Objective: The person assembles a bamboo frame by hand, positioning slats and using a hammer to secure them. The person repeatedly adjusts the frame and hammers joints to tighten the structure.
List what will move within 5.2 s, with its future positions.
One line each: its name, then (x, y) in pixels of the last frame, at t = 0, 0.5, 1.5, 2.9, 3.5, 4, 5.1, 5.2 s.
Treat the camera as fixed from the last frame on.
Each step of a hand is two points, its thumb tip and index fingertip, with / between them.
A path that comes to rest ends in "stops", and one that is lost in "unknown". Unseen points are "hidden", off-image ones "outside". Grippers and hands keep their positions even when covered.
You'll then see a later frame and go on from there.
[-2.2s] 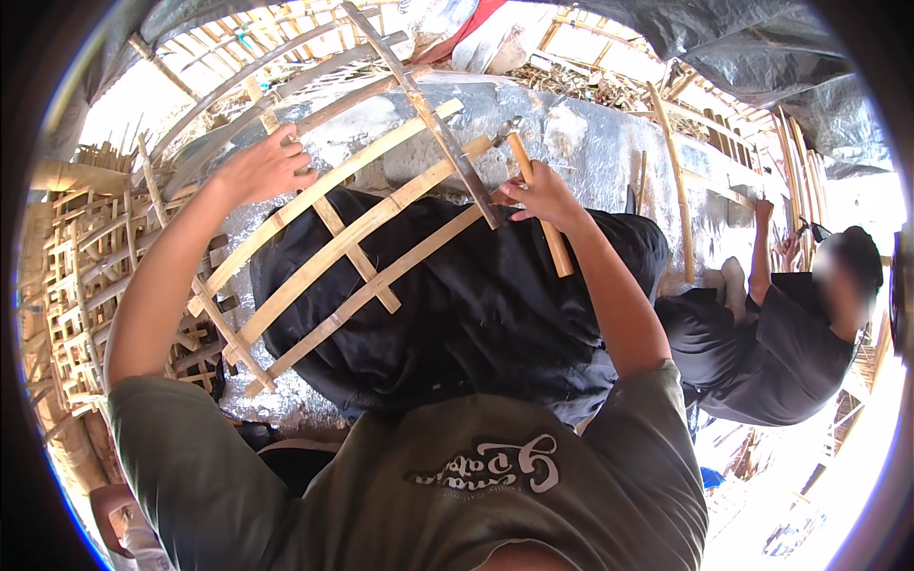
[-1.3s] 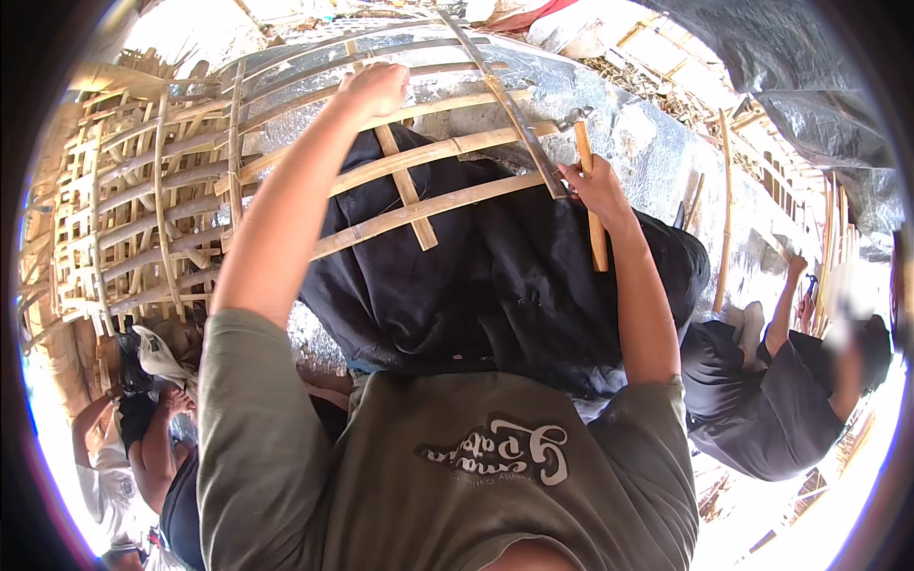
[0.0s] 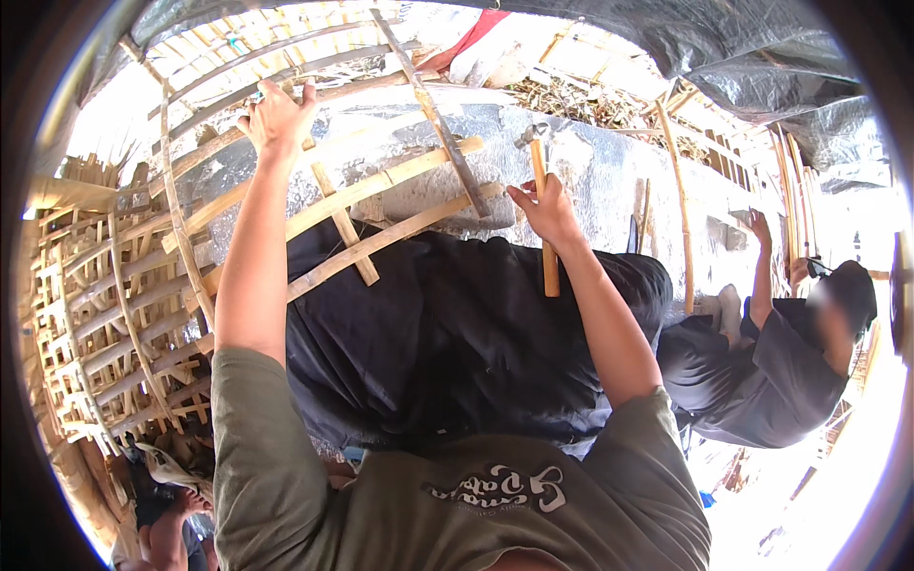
bamboo lattice frame: (304, 138) (333, 134) (350, 129) (357, 131) (342, 129) stops
hammer with wooden handle: (544, 208) (542, 218) (535, 225) (534, 220) (540, 210) (555, 175) (557, 214) (552, 215)
left hand: (313, 86)/(265, 90) (343, 74)/(308, 79) (355, 93)/(331, 90) (392, 161)/(341, 140) (376, 150)/(328, 137) (383, 162)/(322, 136) stops
right hand: (507, 190)/(532, 188) (506, 192)/(537, 210) (501, 194)/(527, 223) (499, 192)/(528, 215) (533, 171)/(538, 194) (546, 176)/(555, 174) (541, 217)/(554, 209) (534, 218)/(548, 208)

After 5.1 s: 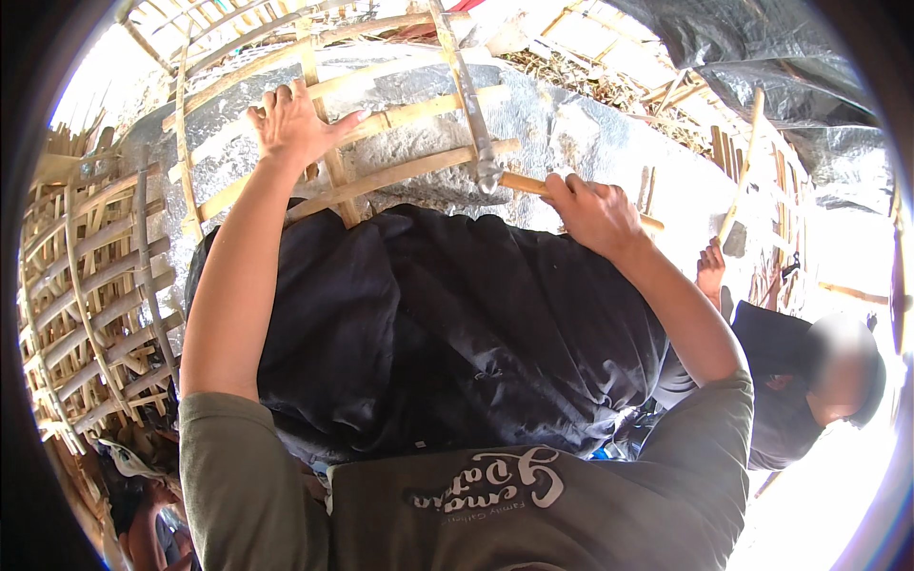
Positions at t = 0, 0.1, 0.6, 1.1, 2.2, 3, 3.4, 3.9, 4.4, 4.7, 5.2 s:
hammer with wooden handle: (564, 196) (558, 196) (533, 144) (512, 131) (519, 135) (546, 123) (577, 192) (559, 207) (547, 218) (559, 196) (562, 179)
left hand: (359, 119)/(295, 80) (360, 119)/(295, 80) (358, 120)/(296, 84) (340, 115)/(293, 91) (442, 129)/(417, 77) (466, 151)/(448, 100) (471, 160)/(445, 102) stops
right hand: (545, 197)/(561, 189) (537, 197)/(554, 187) (490, 123)/(521, 115) (485, 124)/(510, 116) (498, 124)/(511, 124) (525, 120)/(537, 113) (560, 195)/(550, 172) (553, 210)/(536, 186) (548, 209)/(542, 195) (542, 197)/(549, 188) (548, 185)/(559, 179)

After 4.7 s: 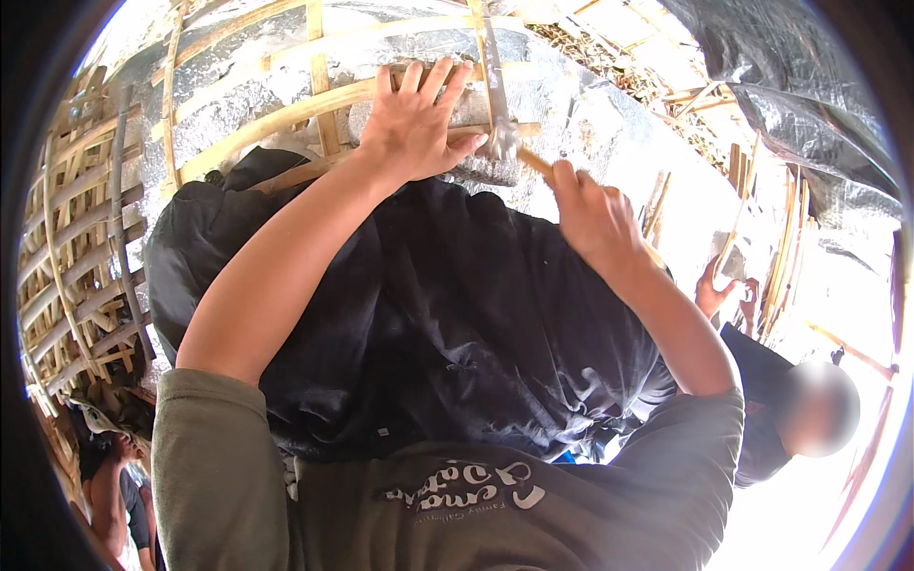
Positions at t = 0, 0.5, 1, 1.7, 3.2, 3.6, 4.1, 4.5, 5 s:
hammer with wooden handle: (571, 188) (578, 170) (576, 177) (584, 182) (578, 176) (583, 172) (566, 119) (533, 78) (515, 78)
left hand: (474, 129)/(463, 63) (477, 129)/(466, 64) (479, 130)/(466, 62) (480, 132)/(467, 64) (478, 129)/(466, 62) (479, 130)/(467, 62) (482, 133)/(468, 64) (482, 125)/(456, 56) (456, 92)/(456, 48)
right hand: (552, 186)/(563, 178) (561, 173)/(574, 169) (568, 183)/(573, 171) (570, 178)/(576, 166) (565, 172)/(574, 171) (567, 168)/(579, 171) (525, 104)/(555, 107) (519, 75)/(536, 69) (501, 77)/(517, 73)

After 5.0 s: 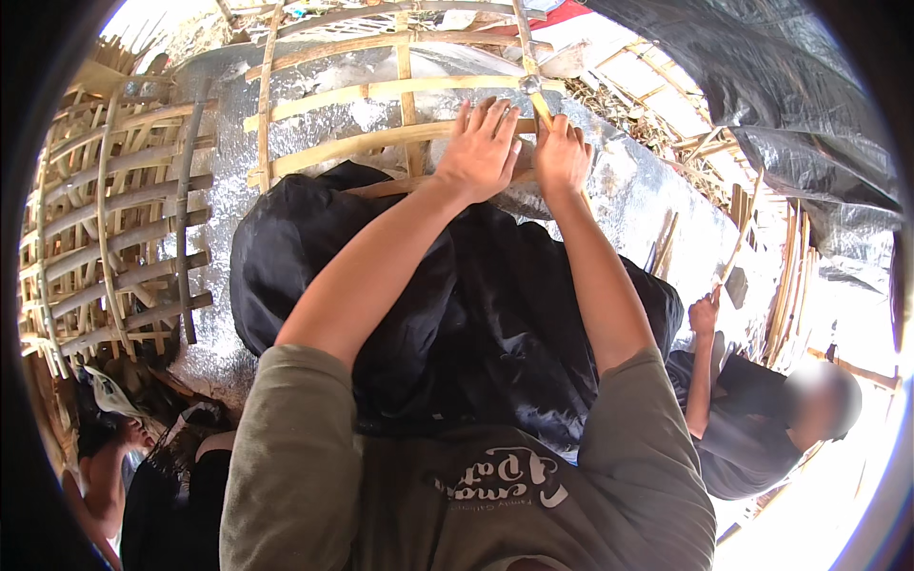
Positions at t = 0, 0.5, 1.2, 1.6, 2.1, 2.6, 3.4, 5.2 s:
bamboo lattice frame: (406, 83) (402, 72) (402, 71) (403, 67) (410, 55) (454, 51) (449, 61) (448, 74)
hammer with wooden handle: (553, 131) (553, 140) (552, 144) (554, 142) (561, 145) (564, 148) (533, 146) (540, 153)
left hand: (512, 140)/(514, 105) (414, 92)/(377, 77) (421, 80)/(389, 94) (420, 80)/(387, 87) (424, 72)/(388, 74) (466, 64)/(430, 68) (449, 79)/(431, 59) (435, 128)/(414, 111)
right hand: (541, 129)/(554, 127) (541, 129)/(553, 130) (539, 129)/(550, 130) (542, 131)/(551, 132) (551, 130)/(560, 132) (546, 131)/(559, 131) (516, 130)/(528, 129) (517, 136)/(531, 132)

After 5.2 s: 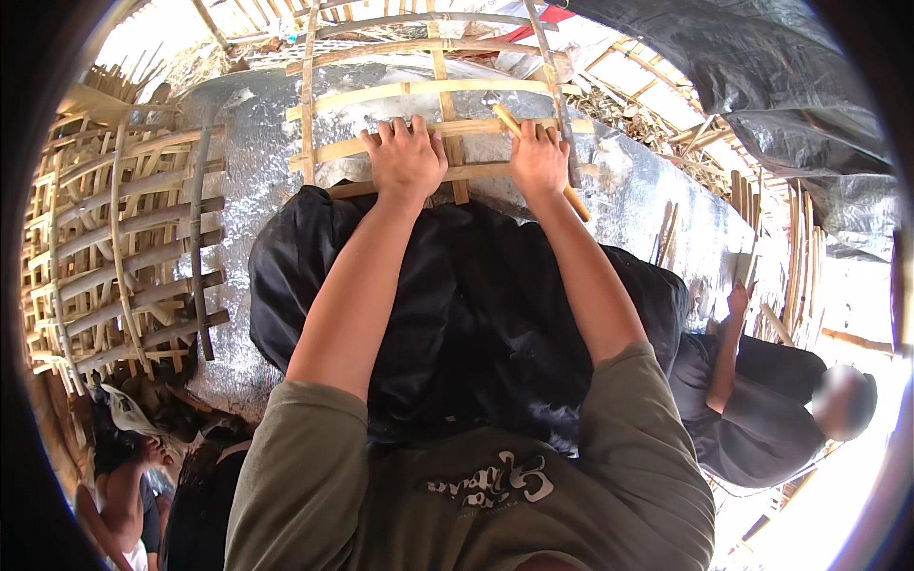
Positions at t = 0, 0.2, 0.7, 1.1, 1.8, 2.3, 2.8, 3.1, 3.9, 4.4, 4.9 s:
bamboo lattice frame: (441, 83) (441, 81) (442, 75) (444, 74) (442, 77) (443, 80) (443, 80) (444, 81) (444, 83) (449, 91) (453, 98)
hammer with wooden handle: (536, 151) (538, 152) (538, 148) (540, 144) (514, 228) (524, 231) (523, 231) (516, 228) (550, 177) (553, 148) (555, 151)
left hand: (433, 135)/(412, 121) (436, 133)/(421, 125) (438, 129)/(426, 118) (435, 131)/(428, 120) (439, 127)/(428, 119) (440, 128)/(432, 118) (442, 127)/(433, 120) (440, 127)/(432, 117) (444, 124)/(434, 116) stops
right hand: (513, 137)/(526, 132) (513, 135)/(527, 130) (514, 131)/(526, 127) (516, 128)/(527, 125) (511, 186)/(502, 203) (524, 184)/(513, 203) (514, 190)/(507, 209) (502, 193)/(500, 216) (527, 142)/(526, 163) (512, 132)/(528, 152) (514, 146)/(522, 152)

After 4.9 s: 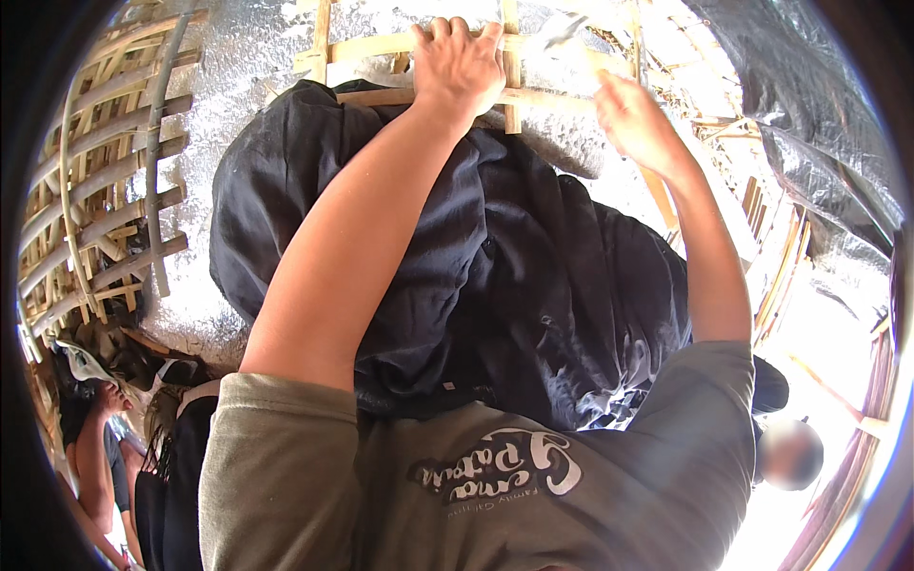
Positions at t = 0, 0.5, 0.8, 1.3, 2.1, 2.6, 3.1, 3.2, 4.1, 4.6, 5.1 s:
bamboo lattice frame: (510, 17) (511, 22) (513, 24) (512, 26) (510, 21) (515, 21) outside outside hidden outside outside
hammer with wooden handle: (624, 117) (601, 121) (602, 126) (599, 139) (605, 137) (611, 147) (660, 155) (691, 148) (736, 180) (736, 186) (731, 211)
left hand: (490, 50)/(485, 29) (493, 48)/(486, 28) (494, 55)/(487, 21) (499, 53)/(488, 22) (499, 46)/(488, 21) (500, 47)/(490, 24) (486, 34)/(468, 29) (470, 20)/(452, 20) outside outside outside
right hand: (580, 95)/(583, 104) (581, 118)/(579, 101) (584, 112)/(589, 112) (589, 126)/(589, 119) (579, 125)/(591, 116) (578, 137)/(585, 130) (650, 136)/(656, 124) (678, 141)/(689, 126) (751, 164)/(731, 161) (767, 174)/(744, 170) (785, 240)/(777, 230)

